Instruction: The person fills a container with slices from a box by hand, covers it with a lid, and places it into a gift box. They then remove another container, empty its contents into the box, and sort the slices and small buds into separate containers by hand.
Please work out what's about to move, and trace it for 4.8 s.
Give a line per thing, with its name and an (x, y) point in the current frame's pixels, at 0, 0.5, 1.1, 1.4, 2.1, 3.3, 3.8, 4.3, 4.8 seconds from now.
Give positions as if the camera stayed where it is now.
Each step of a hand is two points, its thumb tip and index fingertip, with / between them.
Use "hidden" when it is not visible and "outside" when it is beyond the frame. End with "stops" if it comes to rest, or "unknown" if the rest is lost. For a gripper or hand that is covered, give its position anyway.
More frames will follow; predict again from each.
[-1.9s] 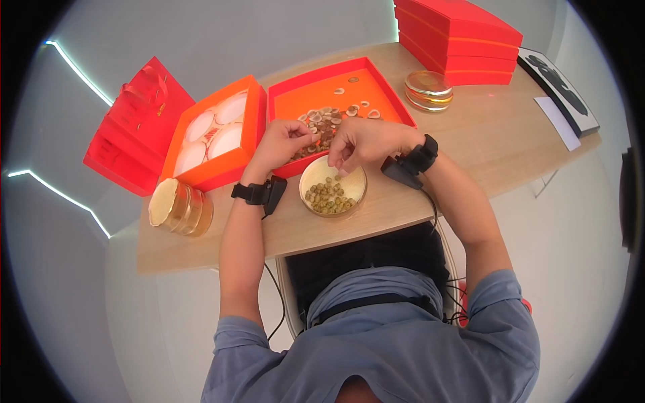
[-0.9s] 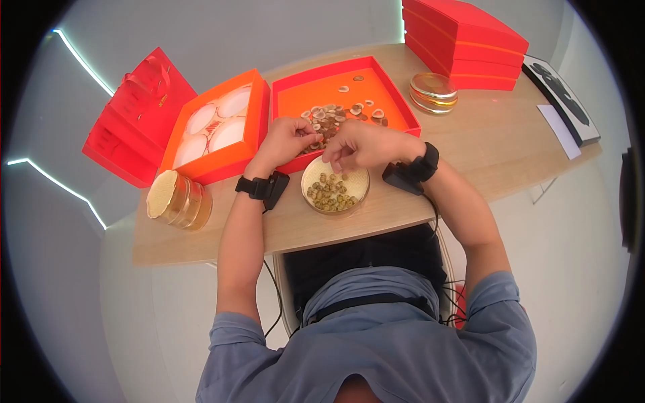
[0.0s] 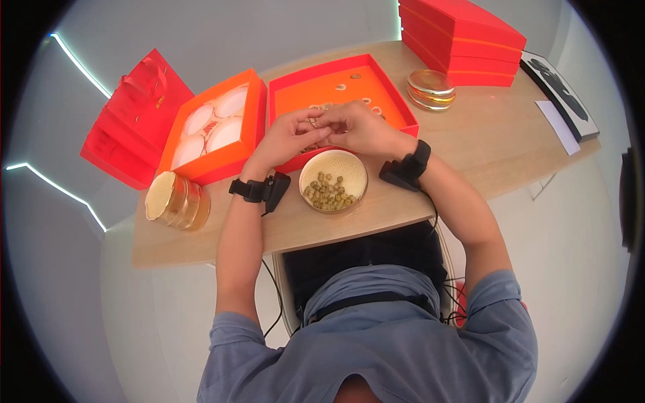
left hand: (325, 126)/(327, 118) (308, 131)/(307, 132) (316, 147)/(319, 131) (318, 144)/(321, 131) (313, 143)/(316, 132) (298, 123)/(292, 129) stops
right hand: (326, 141)/(317, 133) (333, 144)/(328, 142) (338, 127)/(334, 122) (332, 134)/(325, 127) (325, 135)/(320, 131) (319, 140)/(312, 135) (322, 134)/(319, 130) (307, 171)/(302, 165) (334, 121)/(334, 120)

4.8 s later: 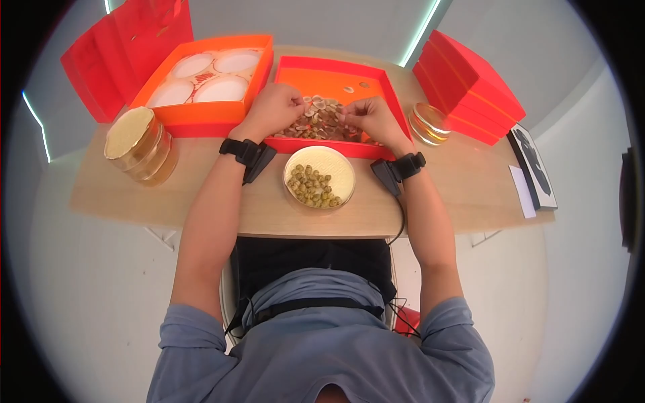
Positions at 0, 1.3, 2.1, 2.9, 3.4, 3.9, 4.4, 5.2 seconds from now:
left hand: (304, 108)/(298, 109) (303, 121)/(301, 119) (300, 120)/(301, 118) (292, 122)/(300, 119) (296, 124)/(300, 122) (294, 124)/(300, 120) (300, 125)/(304, 121) (306, 132)/(315, 124)
right hand: (342, 119)/(341, 118) (318, 155)/(312, 148) (327, 126)/(320, 120) (325, 133)/(319, 128) (336, 120)/(329, 113) (324, 142)/(314, 136) (336, 130)/(332, 125) (336, 132)/(331, 126)

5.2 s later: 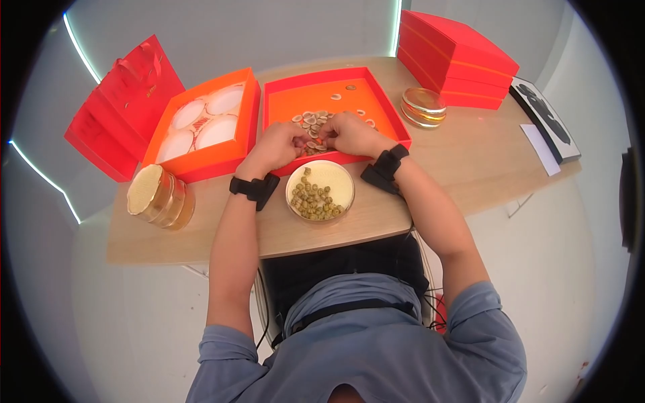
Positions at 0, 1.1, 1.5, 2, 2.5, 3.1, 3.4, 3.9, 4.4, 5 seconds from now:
left hand: (300, 150)/(307, 140) (301, 154)/(307, 144) (304, 153)/(310, 146) (297, 151)/(300, 147) (295, 173)/(302, 164) (297, 152)/(305, 148) (297, 151)/(303, 149) (297, 161)/(298, 157) (298, 170)/(300, 166) (295, 153)/(299, 151)

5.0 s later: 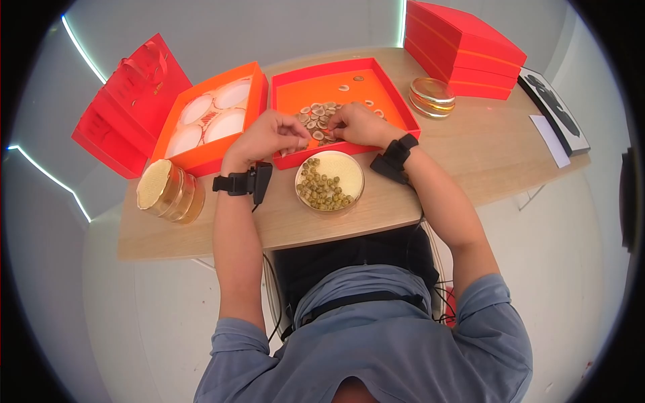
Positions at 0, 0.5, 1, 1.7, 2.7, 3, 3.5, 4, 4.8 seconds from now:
left hand: (303, 144)/(307, 142) (299, 141)/(295, 136) (310, 144)/(313, 142) (305, 145)/(315, 138) (300, 172)/(304, 167) (304, 168)/(310, 165) (307, 134)/(308, 128) (321, 144)/(324, 138) (311, 145)/(312, 139)

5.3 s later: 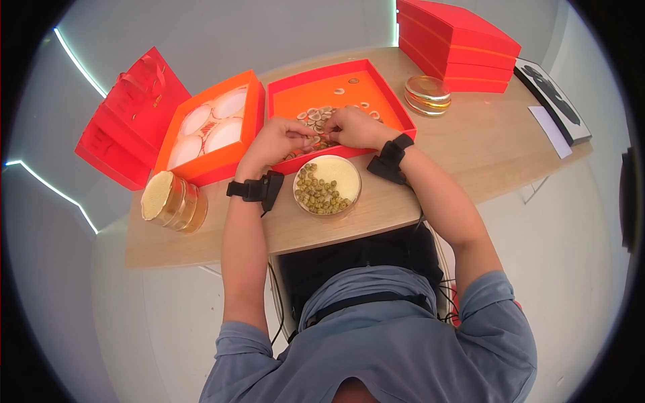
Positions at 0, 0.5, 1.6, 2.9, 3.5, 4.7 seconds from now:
left hand: (310, 142)/(315, 134) (315, 159)/(313, 157) (314, 138)/(313, 137) (313, 145)/(313, 140) (317, 165)/(320, 159) (316, 169)/(323, 161)

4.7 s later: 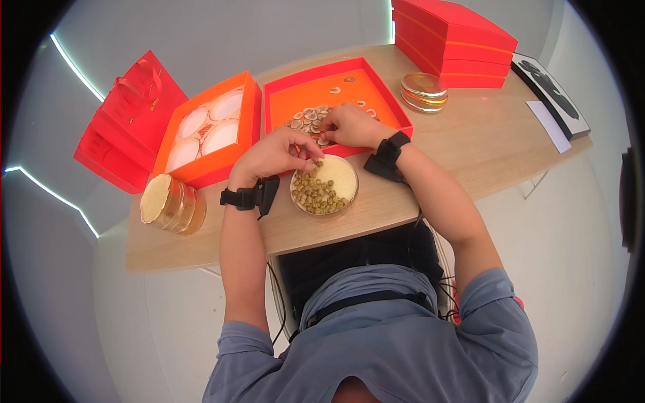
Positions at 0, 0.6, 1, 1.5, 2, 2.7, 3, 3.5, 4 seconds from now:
left hand: (312, 169)/(320, 161) (310, 165)/(318, 158) (306, 140)/(309, 135) (298, 144)/(295, 141) (306, 149)/(307, 145) (292, 153)/(299, 148) (290, 148)/(299, 142) (299, 144)/(295, 143) (308, 149)/(309, 145)
right hand: (325, 137)/(326, 134) (325, 138)/(326, 133) (329, 133)/(326, 131) (356, 119)/(358, 115) (326, 130)/(330, 137) (326, 142)/(322, 135) (322, 143)/(319, 137) (325, 138)/(324, 133) (324, 144)/(321, 142)

